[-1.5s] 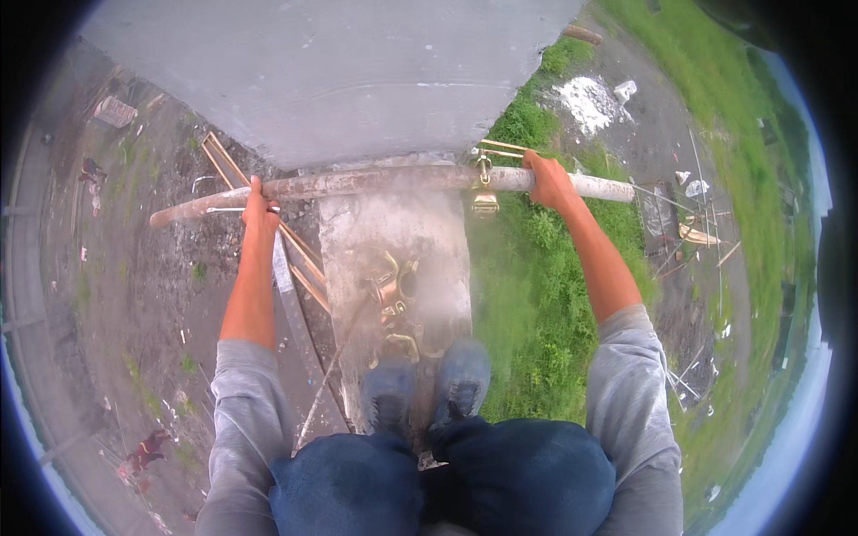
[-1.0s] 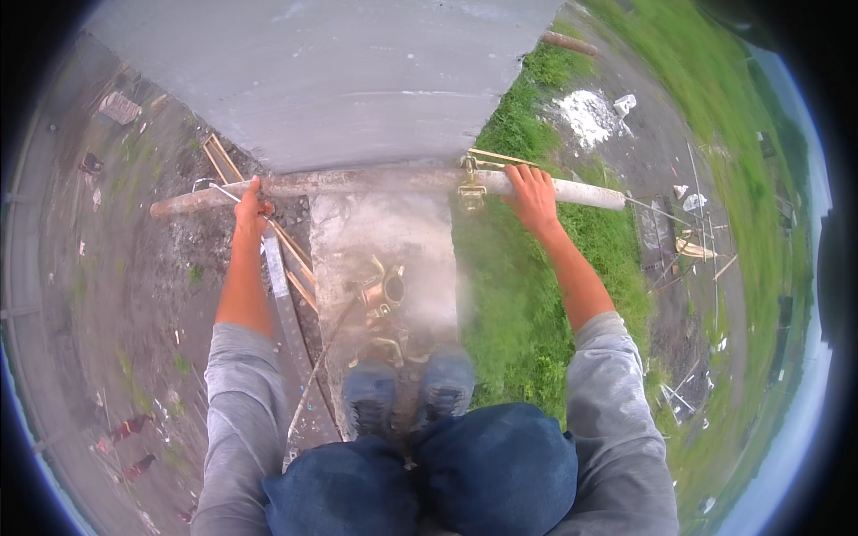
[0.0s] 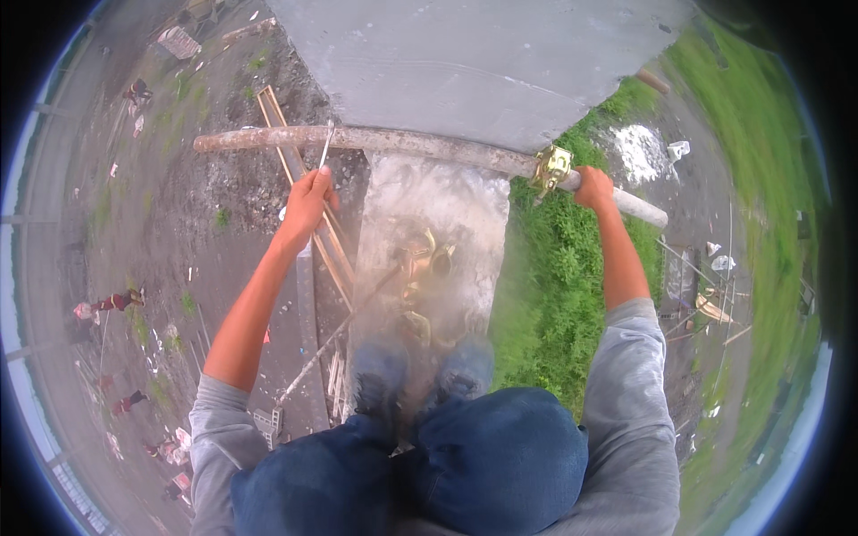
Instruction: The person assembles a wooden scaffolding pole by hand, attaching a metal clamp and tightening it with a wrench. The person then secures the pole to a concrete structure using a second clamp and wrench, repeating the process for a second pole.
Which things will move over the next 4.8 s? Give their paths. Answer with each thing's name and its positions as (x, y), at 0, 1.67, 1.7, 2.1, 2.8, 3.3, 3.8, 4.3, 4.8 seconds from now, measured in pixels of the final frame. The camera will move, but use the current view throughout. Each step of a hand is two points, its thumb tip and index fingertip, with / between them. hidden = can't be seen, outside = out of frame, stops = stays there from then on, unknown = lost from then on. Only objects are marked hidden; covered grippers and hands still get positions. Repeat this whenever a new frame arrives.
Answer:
silver wrench: (324, 155) (302, 262) (303, 260) (264, 162) (294, 161) hidden hidden hidden hidden
left hand: (324, 165)/(329, 190) (306, 259)/(334, 288) (308, 245)/(332, 271) (261, 123)/(274, 143) (295, 125)/(292, 132) (296, 125)/(294, 134) (296, 124)/(294, 133) (291, 125)/(289, 134) (286, 124)/(284, 134)
right hand: (578, 192)/(572, 175) (581, 196)/(572, 175) (581, 195)/(572, 175) (577, 202)/(579, 181) (548, 173)/(565, 166) (560, 156)/(570, 157) (575, 162)/(580, 154) (579, 163)/(567, 186) (584, 173)/(560, 184)

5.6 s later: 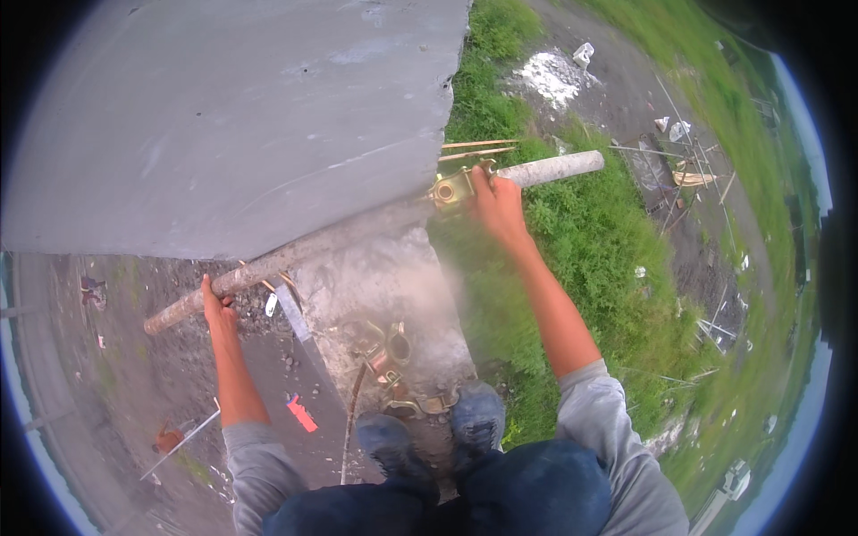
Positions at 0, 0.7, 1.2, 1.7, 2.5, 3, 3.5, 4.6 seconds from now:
brass-coloured scaffold clamp: (454, 189) (452, 187) (452, 189) (457, 186) (460, 181) (462, 177) (465, 175) (463, 184)
silver wrench: hidden hidden hidden (205, 316) (206, 315) (208, 313) (209, 316) (206, 336)
left hand: (204, 272)/(211, 279) (204, 279)/(211, 287) (201, 277)/(207, 283) (203, 279)/(210, 286) (202, 275)/(212, 285) (204, 274)/(212, 285) (209, 279)/(215, 298) (204, 310)/(216, 315)
right hand: (476, 167)/(473, 198) (473, 165)/(461, 175) (470, 163)/(454, 174) (479, 162)/(464, 169) (433, 219)/(418, 195) (434, 201)/(449, 192) (445, 193)/(460, 186) (458, 180)/(475, 174)

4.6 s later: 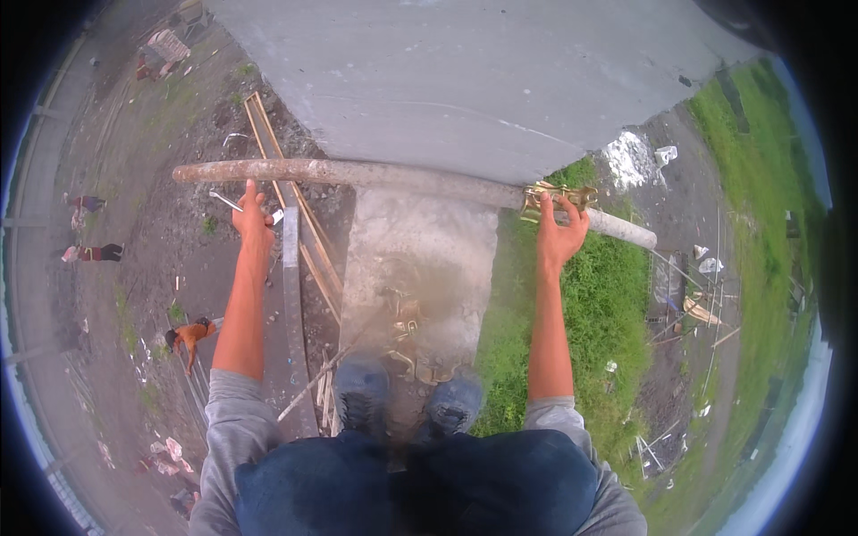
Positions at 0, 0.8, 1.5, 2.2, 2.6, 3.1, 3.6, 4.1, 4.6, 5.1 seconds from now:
silver wrench: (235, 205) (300, 258) (369, 309) (383, 298) (390, 231) (467, 248) (459, 247) (449, 246) (437, 244) (443, 243)
brass-coloured scaffold clamp: (406, 308) (406, 308) (406, 308) (406, 308) (406, 308) (406, 308) (406, 308) (390, 317) (372, 295) (372, 237)
left hand: (249, 179)/(254, 192) (376, 318)/(360, 320) (379, 318)/(361, 320) (385, 317)/(367, 319) (371, 253)/(372, 241) (442, 236)/(453, 226) (367, 333)/(357, 328) (370, 333)/(359, 330) (378, 335)/(373, 319) (341, 270)/(340, 204)
right hand: (547, 195)/(558, 199) (553, 220)/(584, 188) (558, 224)/(573, 203) (571, 222)/(589, 193) (544, 255)/(569, 234) (477, 265)/(482, 246) (401, 365)/(393, 351) (416, 363)/(391, 354) (466, 287)/(422, 278) (372, 208)/(341, 196)

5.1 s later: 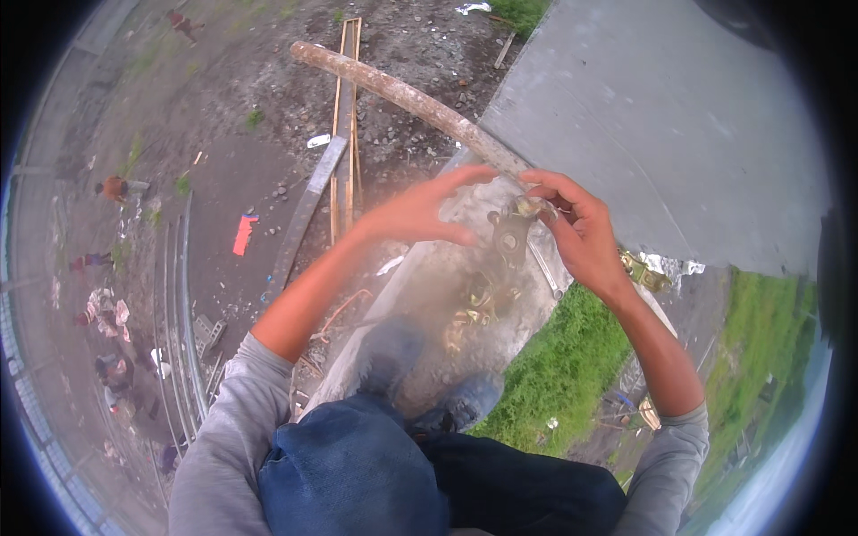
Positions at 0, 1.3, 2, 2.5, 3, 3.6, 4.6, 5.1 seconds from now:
brass-coloured scaffold clamp: (512, 228) (440, 211) (424, 206) (432, 202) (436, 173) (451, 130) (451, 123) (457, 124)
left hand: (474, 244)/(483, 177) (427, 202)/(440, 227) (400, 176)/(416, 196) (417, 173)/(429, 200) (422, 154)/(431, 176) (437, 137)/(443, 145) (473, 109)/(479, 104) (458, 128)/(478, 112)
right hand: (541, 208)/(524, 181) (449, 197)/(448, 197) (422, 217)/(418, 247) (435, 208)/(427, 227) (441, 169)/(436, 187) (436, 143)/(429, 151) (428, 151)/(422, 156) (431, 151)/(425, 155)

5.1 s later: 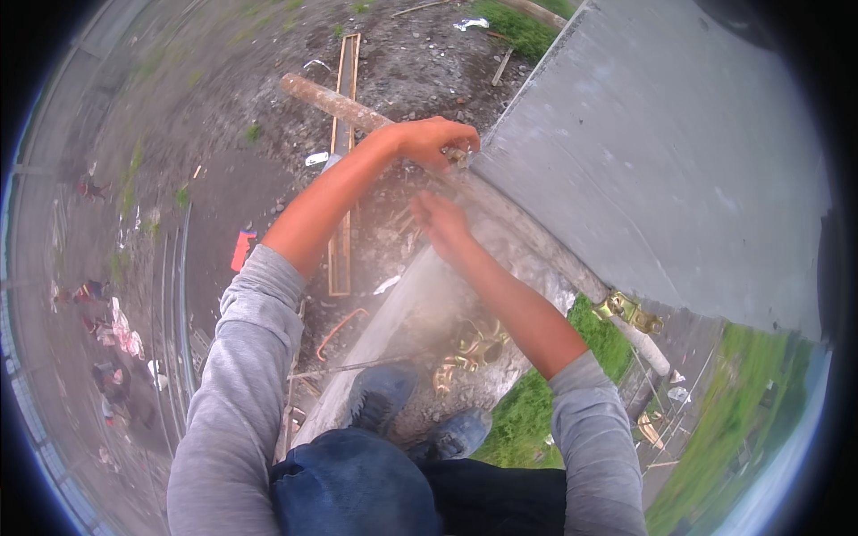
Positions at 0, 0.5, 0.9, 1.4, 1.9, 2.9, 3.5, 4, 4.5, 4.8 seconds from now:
left hand: (450, 168)/(471, 151) (441, 179)/(464, 156) (440, 178)/(464, 155) (441, 177)/(464, 155) (439, 175)/(462, 156) (424, 182)/(461, 158) (428, 192)/(464, 155) stops
right hand: (423, 191)/(417, 195) (421, 192)/(414, 194) (440, 179)/(424, 187) (441, 177)/(429, 183) (433, 189)/(444, 192) (443, 182)/(451, 179) (454, 235)/(460, 225) (461, 186)/(435, 183) (466, 183)/(450, 175) (456, 196)/(444, 189)

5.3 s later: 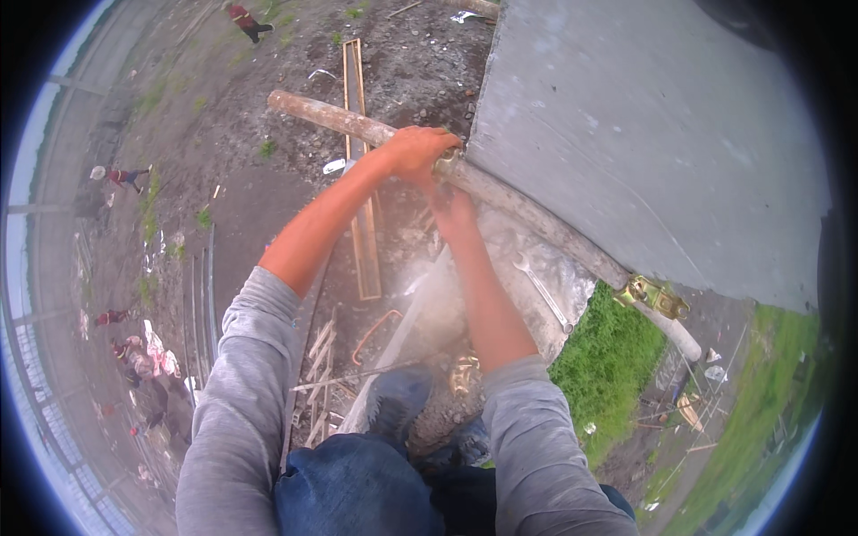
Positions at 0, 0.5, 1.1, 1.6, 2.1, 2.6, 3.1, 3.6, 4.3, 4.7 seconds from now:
long rusty scaffolding pole: (503, 198) (503, 198) (503, 198) (503, 198) (539, 218) (529, 214) (521, 225) (501, 245) (484, 244) (491, 247)
brass-coloured scaffold clamp: (445, 162) (448, 160) (451, 162) (452, 161) (440, 164) (442, 162) (425, 180) (422, 208) (427, 213) (423, 216)
left hand: (428, 186)/(459, 143) (430, 186)/(457, 142) (435, 193)/(462, 144) (435, 191)/(459, 142) (423, 186)/(450, 144) (427, 183)/(452, 146) (410, 204)/(440, 169) (406, 237)/(435, 195) (410, 244)/(449, 176) (408, 247)/(429, 174)
right hand: (450, 182)/(445, 177) (446, 183)/(445, 175) (454, 189)/(449, 179) (478, 163)/(453, 171) (553, 370)/(590, 372) (622, 303)/(636, 282) (622, 314)/(635, 285) (628, 326)/(653, 299) (427, 251)/(434, 186) (429, 244)/(437, 201)

